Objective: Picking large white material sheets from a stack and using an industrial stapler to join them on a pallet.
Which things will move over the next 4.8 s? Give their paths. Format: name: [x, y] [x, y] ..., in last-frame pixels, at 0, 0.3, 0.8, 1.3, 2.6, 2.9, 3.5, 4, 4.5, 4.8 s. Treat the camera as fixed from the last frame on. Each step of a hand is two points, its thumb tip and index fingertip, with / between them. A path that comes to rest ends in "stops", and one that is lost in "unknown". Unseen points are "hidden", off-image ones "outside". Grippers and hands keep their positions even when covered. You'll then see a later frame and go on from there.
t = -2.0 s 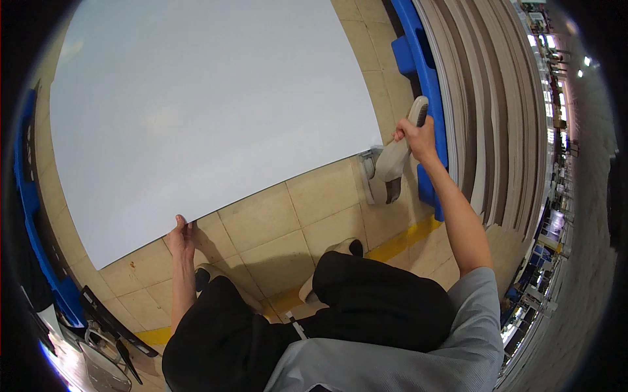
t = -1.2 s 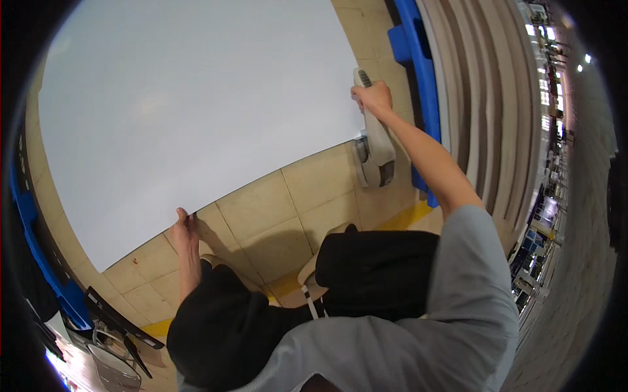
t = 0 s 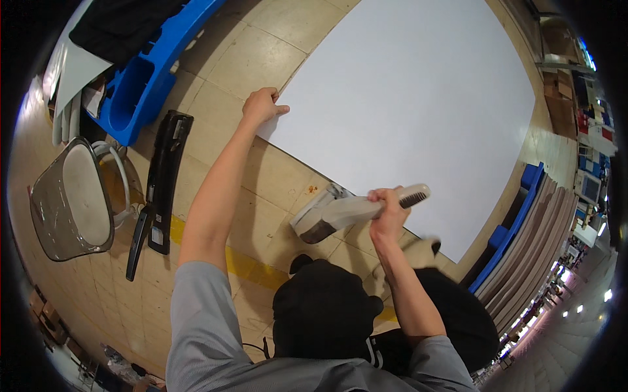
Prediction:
beige heavy-duty stapler: [337, 213] [309, 197] [254, 167] [262, 157] [209, 248] [206, 272] hidden hidden hidden hidden
bunch of large white sheets: [422, 113] [413, 109] [423, 97] [423, 97] [423, 97] [423, 97] [454, 117] [491, 76] stops
left hand: [286, 113]/[270, 106] [282, 109]/[267, 106] [248, 134]/[241, 126] [255, 199]/[240, 173] [228, 285]/[216, 285] [301, 180]/[308, 182] [320, 124]/[319, 123] [414, 223]/[406, 223] [470, 274]/[467, 269] [489, 339]/[492, 339]
right hand: [383, 191]/[385, 196] [330, 163]/[330, 170] [272, 96]/[280, 110] [278, 96]/[289, 97] [242, 271]/[228, 253] [434, 231]/[428, 236] [438, 224]/[434, 225] [441, 280]/[438, 274] [476, 355]/[481, 353] [472, 354]/[479, 352]

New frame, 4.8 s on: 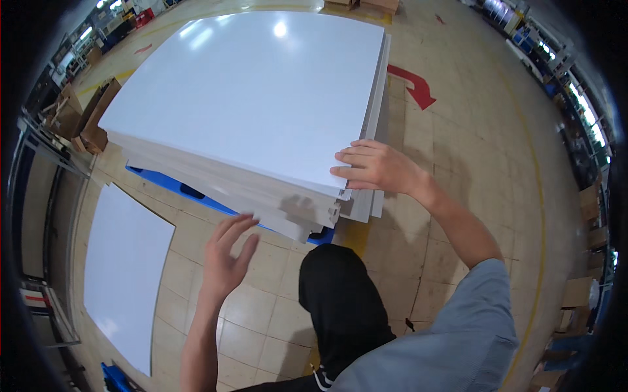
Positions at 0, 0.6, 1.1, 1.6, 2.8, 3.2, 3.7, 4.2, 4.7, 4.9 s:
bunch of large white sheets: [260, 86] [287, 74] [293, 80] [286, 76] [284, 63] stops
left hand: [258, 237]/[257, 221] [309, 173]/[317, 158] [314, 178]/[318, 152] [306, 164]/[312, 141] [309, 153]/[321, 130] [291, 138]/[304, 129] [303, 150]/[315, 135] [304, 145]/[317, 136] [296, 135]/[319, 130] [302, 157]/[321, 135]
right hand: [351, 184]/[339, 169] [349, 183]/[338, 183] [334, 178]/[328, 160] [316, 165]/[323, 149] [312, 161]/[322, 142] stops

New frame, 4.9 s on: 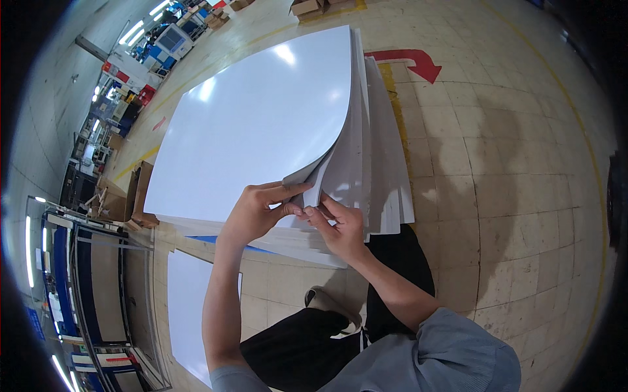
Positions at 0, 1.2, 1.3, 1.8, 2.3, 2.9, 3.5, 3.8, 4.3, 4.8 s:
left hand: [300, 211]/[309, 186] [288, 204]/[304, 180] [291, 205]/[306, 185] [289, 200]/[300, 178] [298, 209]/[310, 185] [296, 203]/[310, 185] [283, 190]/[302, 174] [301, 204]/[309, 184] [288, 194]/[307, 176] [303, 209]/[307, 189]

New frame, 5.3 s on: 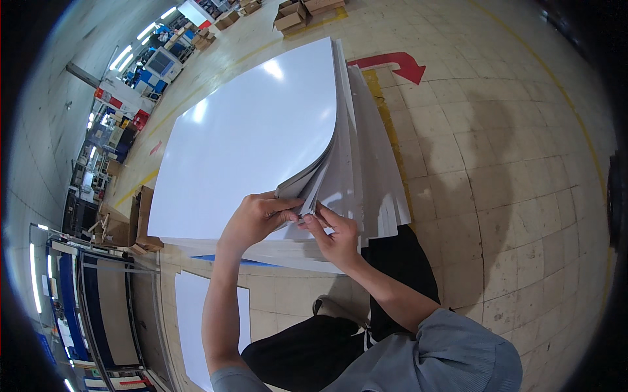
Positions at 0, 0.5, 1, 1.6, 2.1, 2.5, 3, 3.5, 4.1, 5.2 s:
bunch of large white sheets: [248, 137] [252, 142] [242, 139] [318, 247] [322, 221] [301, 213] [316, 199] [307, 194] [323, 186] [171, 346]
left hand: [297, 217]/[300, 202] [296, 215]/[302, 205] [260, 218]/[265, 210] [496, 345]/[512, 332] [296, 237]/[293, 223] [179, 257]/[181, 261] [171, 260]/[171, 260] [155, 225]/[160, 237] [154, 188]/[146, 178] outside
right hand: [307, 221]/[310, 199] [361, 252]/[354, 240] [419, 250]/[410, 247] [482, 167]/[445, 179] [499, 217]/[480, 214] [479, 216]/[459, 221] [516, 183]/[498, 194] [495, 142]/[472, 158] [472, 175]/[476, 169] [221, 281]/[224, 267]

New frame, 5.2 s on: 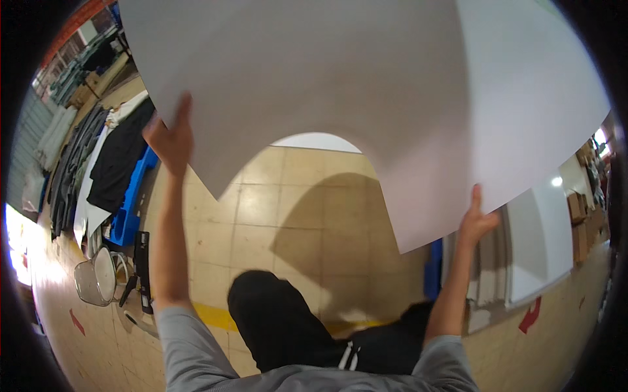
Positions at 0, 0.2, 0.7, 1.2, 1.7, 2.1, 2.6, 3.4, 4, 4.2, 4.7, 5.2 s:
beige heavy-duty stapler: [143, 324] [143, 324] [143, 324] [143, 324] [143, 324] [143, 324] [143, 324] [143, 324] [143, 324] [173, 327] [214, 198] [368, 251]
bunch of large white sheets: [334, 64] [297, 93] [306, 115] [305, 119] [288, 173] [290, 184] [285, 202] [269, 193] [285, 178] stops
left hand: [187, 96]/[181, 98] [198, 166]/[197, 167] [191, 193]/[191, 193] [180, 195]/[181, 196] [172, 196]/[168, 198] [173, 215]/[167, 216] [174, 214]/[169, 218] [184, 215]/[170, 217] [135, 318]/[125, 322] [137, 311]/[140, 318] [167, 208]/[169, 213] [250, 255]/[260, 262]
right hand: [478, 187]/[482, 189] [406, 202]/[411, 202] [396, 218]/[399, 220] [396, 210]/[399, 214] [402, 222]/[407, 218] [399, 228]/[407, 227] [398, 227]/[406, 225] [405, 223]/[410, 228] [390, 237]/[393, 235] [319, 234]/[319, 227] [192, 226]/[194, 211] [378, 230]/[383, 228]

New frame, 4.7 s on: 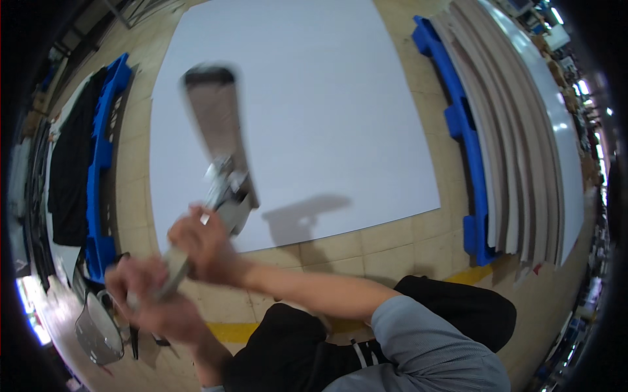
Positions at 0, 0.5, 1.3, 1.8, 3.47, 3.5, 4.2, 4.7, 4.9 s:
beige heavy-duty stapler: [216, 216] [432, 221] [425, 255] [418, 262] [434, 247] [435, 248] [438, 241] stops
bunch of large white sheets: [289, 118] [289, 118] [296, 156] [294, 167] [294, 174] [294, 174] [291, 175] stops
left hand: [132, 264]/[139, 268] [266, 245]/[278, 249] [269, 234]/[272, 234] [248, 252]/[253, 253] [254, 251]/[255, 251] [254, 252]/[255, 251] [250, 250]/[257, 251] [153, 243]/[140, 249] [156, 241]/[147, 250]
right hand: [185, 259]/[179, 235] [448, 196]/[452, 191] [458, 234]/[456, 236] [430, 242]/[433, 241] [443, 222]/[446, 225] [445, 224]/[447, 226] [449, 213]/[450, 214] [435, 202]/[431, 204] [437, 201]/[435, 205]

